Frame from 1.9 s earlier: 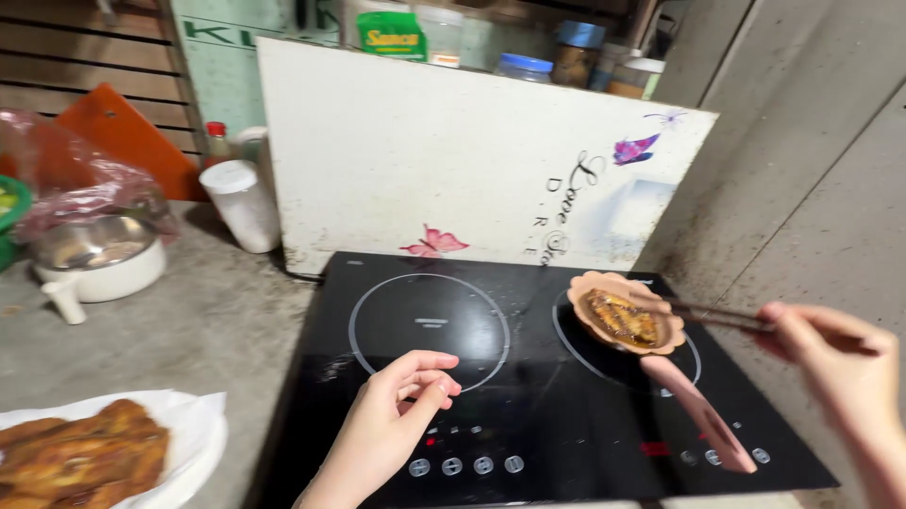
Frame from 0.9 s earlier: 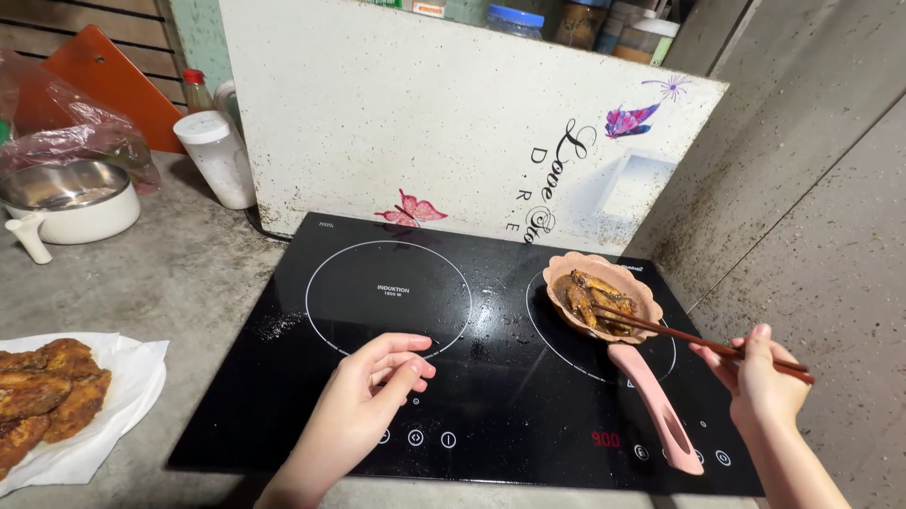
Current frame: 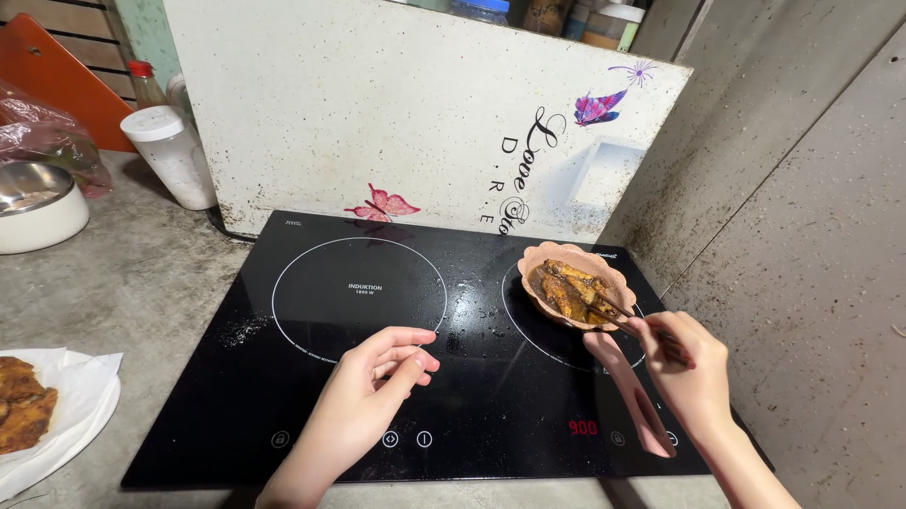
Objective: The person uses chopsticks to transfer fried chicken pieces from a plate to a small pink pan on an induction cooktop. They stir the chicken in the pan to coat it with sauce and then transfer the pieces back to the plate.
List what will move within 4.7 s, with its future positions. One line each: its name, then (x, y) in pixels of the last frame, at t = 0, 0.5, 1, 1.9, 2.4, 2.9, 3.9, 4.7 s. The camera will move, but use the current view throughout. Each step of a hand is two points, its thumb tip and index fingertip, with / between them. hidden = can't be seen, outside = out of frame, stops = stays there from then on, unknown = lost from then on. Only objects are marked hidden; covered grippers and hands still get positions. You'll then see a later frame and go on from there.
pair of brown wooden chopsticks: (644, 331) (666, 321) (702, 332) (673, 311) (674, 323) (660, 337) (669, 286) (668, 284)
left hand: (419, 364)/(434, 345) (413, 363)/(428, 342) (413, 362)/(428, 344) (427, 352)/(443, 333) (434, 345)/(450, 328) (431, 344)/(447, 327) (411, 342)/(424, 320) (419, 343)/(433, 322)
right hand: (638, 325)/(644, 329) (681, 308)/(675, 312) (775, 317)/(748, 334) (714, 284)/(699, 307) (699, 303)/(687, 316) (658, 336)/(665, 335) (699, 262)/(687, 276) (687, 262)/(680, 277)

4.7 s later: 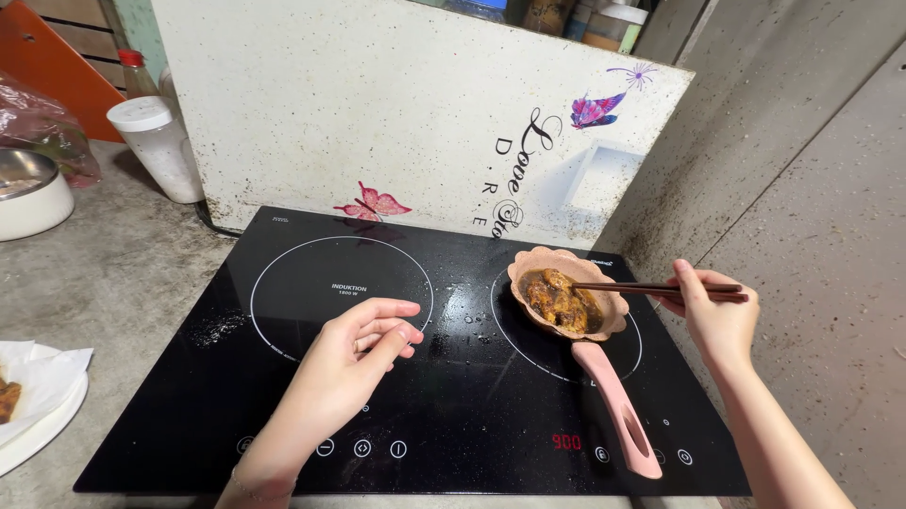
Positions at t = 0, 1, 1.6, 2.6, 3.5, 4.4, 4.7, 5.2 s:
pair of brown wooden chopsticks: (660, 288) outside outside outside outside (805, 476) (775, 465) (729, 410)
small pink scalloped pan: (568, 296) (568, 296) (568, 296) (568, 296) (554, 307) (564, 315) stops
left hand: (403, 337)/(419, 317) (278, 442)/(313, 418) outside/(400, 489) outside (611, 444)/(611, 473) outside outside (523, 463)/(531, 446)
right hand: (679, 267)/(672, 281) outside outside outside outside (899, 500)/(853, 491) (849, 472)/(800, 465) (787, 411)/(759, 412)

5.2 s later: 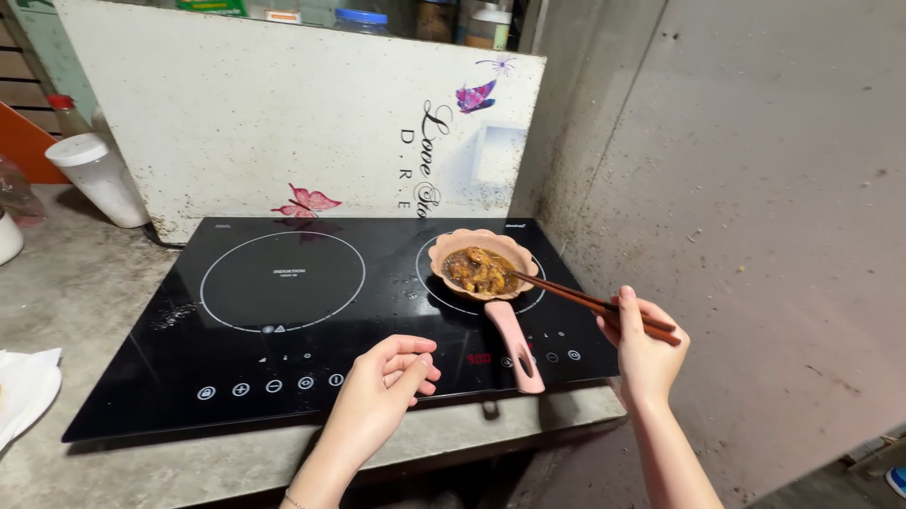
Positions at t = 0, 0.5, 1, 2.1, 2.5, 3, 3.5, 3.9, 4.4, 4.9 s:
pair of brown wooden chopsticks: (595, 304) (525, 265) (554, 261) (540, 276) (539, 279) (517, 287) (517, 280) (527, 288) (502, 298) (519, 276)
left hand: (424, 366)/(435, 356) (353, 354)/(366, 344) (364, 342)/(377, 333) (355, 339)/(370, 329) (328, 338)/(346, 329) (343, 339)/(358, 331) (344, 343)/(360, 334) (334, 333)/(352, 326) (342, 340)/(359, 332) (331, 339)/(348, 332)
right hand: (630, 293)/(617, 301) (541, 253)/(540, 262) (567, 240)/(563, 254) (546, 262)/(547, 270) (550, 261)/(544, 272) (521, 273)/(524, 278) (535, 260)/(528, 276) (547, 270)/(542, 284) (496, 305)/(501, 301) (527, 264)/(529, 264)

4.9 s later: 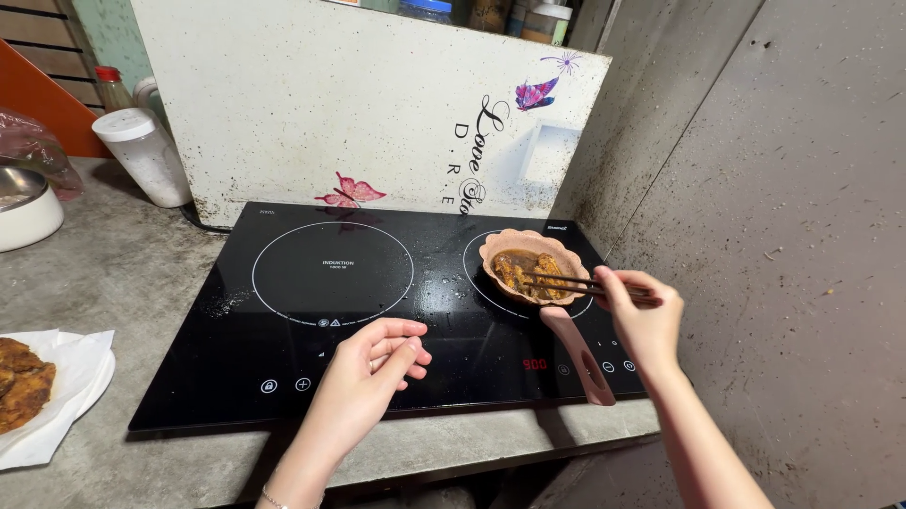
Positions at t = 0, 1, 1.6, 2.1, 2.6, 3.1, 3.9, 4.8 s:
pair of brown wooden chopsticks: (592, 287) (556, 277) (589, 294) (597, 297) (613, 299) (641, 289) (589, 276) (612, 280)
left hand: (414, 345)/(425, 337) (419, 350)/(432, 341) (443, 342)/(455, 331) (419, 344)/(432, 334) (437, 344)/(450, 336) (456, 340)/(467, 331) (430, 349)/(442, 336) (445, 347)/(458, 337)
right hand: (603, 276)/(602, 276) (566, 263)/(564, 277) (611, 276)/(601, 289) (610, 290)/(608, 297) (650, 278)/(637, 292) (679, 261)/(658, 283) (605, 255)/(595, 273) (648, 258)/(627, 279)

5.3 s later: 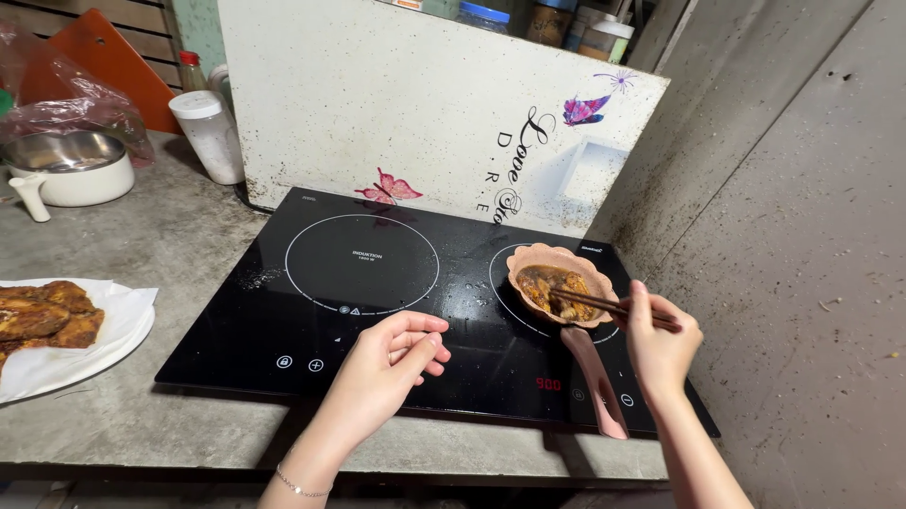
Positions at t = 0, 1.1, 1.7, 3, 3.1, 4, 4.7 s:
pair of brown wooden chopsticks: (614, 308) (639, 322) (663, 324) (657, 308) (670, 314) (645, 320) (660, 332)
left hand: (433, 343)/(446, 335) (442, 340)/(455, 333) (440, 344)/(454, 335) (463, 326)/(474, 319) (457, 326)/(471, 319) (477, 309)/(489, 306) (473, 321)/(480, 315)
right hand: (636, 288)/(624, 305) (656, 305)/(652, 320) (719, 305)/(689, 326) (707, 288)/(681, 307) (730, 296)/(696, 315) (673, 311)/(656, 321) (683, 326)/(674, 330)

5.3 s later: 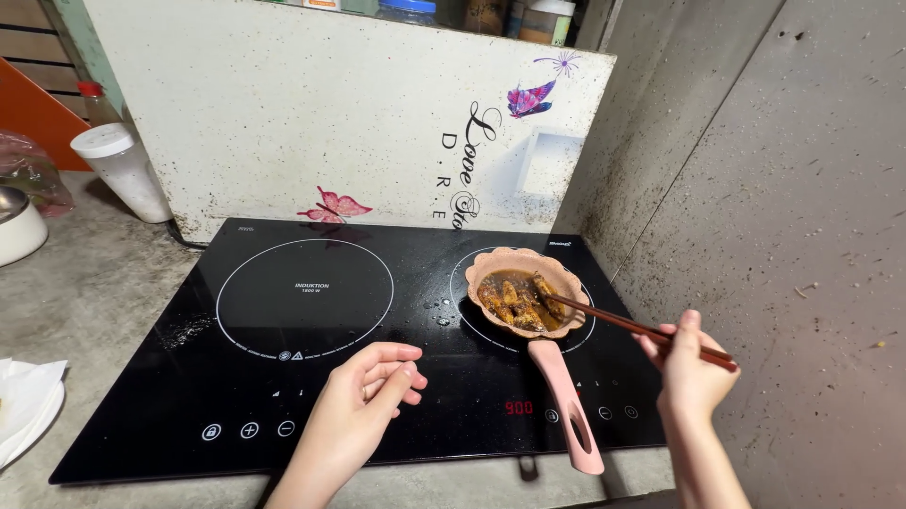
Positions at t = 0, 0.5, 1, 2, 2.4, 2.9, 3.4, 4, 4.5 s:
pair of brown wooden chopsticks: (641, 331) (630, 324) (659, 338) (667, 353) (652, 363) (416, 353) (341, 376) (281, 358) (202, 356)
left hand: (408, 374)/(421, 362) (437, 377)/(449, 364) (478, 390)/(486, 377) (483, 401)/(491, 386) (356, 414)/(368, 392) (114, 432)/(147, 405) outside/(24, 469) outside outside
right hand: (694, 313)/(665, 331) (651, 308)/(639, 324) (683, 320)/(667, 334) (702, 334)/(676, 344) (747, 365)/(691, 375) (509, 358)/(466, 362) (430, 375)/(390, 381) (363, 337)/(340, 344) (269, 318)/(250, 339)

